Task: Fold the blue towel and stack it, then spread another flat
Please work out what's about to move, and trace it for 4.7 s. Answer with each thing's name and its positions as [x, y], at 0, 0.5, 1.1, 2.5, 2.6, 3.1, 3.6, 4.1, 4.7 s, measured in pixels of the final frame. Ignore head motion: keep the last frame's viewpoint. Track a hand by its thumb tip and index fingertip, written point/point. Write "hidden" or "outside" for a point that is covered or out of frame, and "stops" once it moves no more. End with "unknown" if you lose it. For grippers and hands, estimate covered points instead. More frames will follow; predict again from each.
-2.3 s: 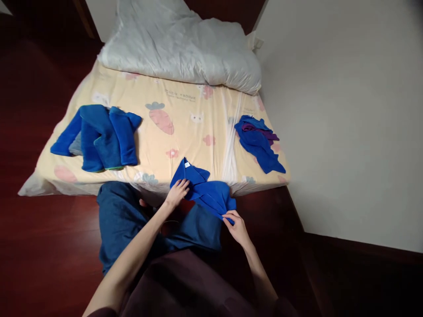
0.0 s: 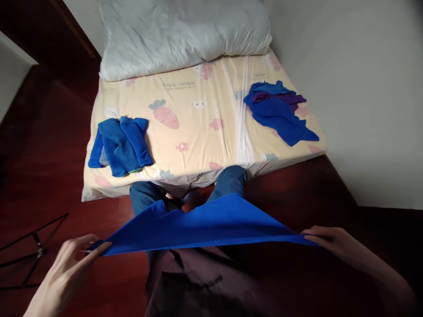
blue rectangular towel: [202, 227] [209, 145] [207, 124] [207, 147] [205, 143] [203, 146] [203, 147] [206, 147] [209, 147]
left hand: [91, 270]/[109, 246] [108, 119]/[115, 124] [147, 150]/[155, 148] [203, 154]/[202, 145] [203, 155]/[202, 145] [199, 154]/[194, 145] [178, 153]/[169, 146] [171, 153]/[161, 147] [168, 155]/[160, 149]
right hand: [306, 238]/[300, 234] [296, 109]/[298, 107] [278, 131]/[271, 129] [203, 148]/[202, 140] [203, 149]/[202, 141] [204, 149]/[204, 140] [234, 142]/[237, 135] [250, 140]/[256, 134] [250, 142]/[256, 136]

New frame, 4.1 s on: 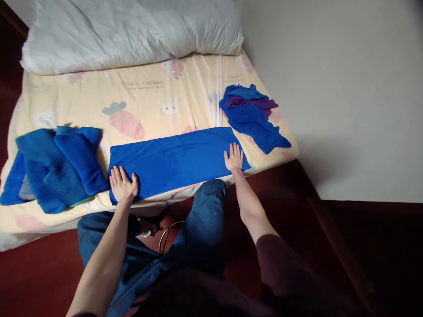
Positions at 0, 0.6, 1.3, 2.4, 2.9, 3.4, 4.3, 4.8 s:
left hand: [134, 174]/[120, 166] [130, 176]/[119, 168] [152, 174]/[147, 163] [139, 149]/[129, 140] [127, 146]/[116, 138] [135, 167]/[130, 156] [118, 197]/[106, 191] [115, 221]/[104, 208]
right hand: [227, 152]/[232, 144] [226, 153]/[232, 145] [209, 156]/[210, 147] [203, 138]/[208, 129] [221, 131]/[227, 124] [223, 146]/[222, 140] [238, 162]/[241, 155] [240, 164]/[246, 157]

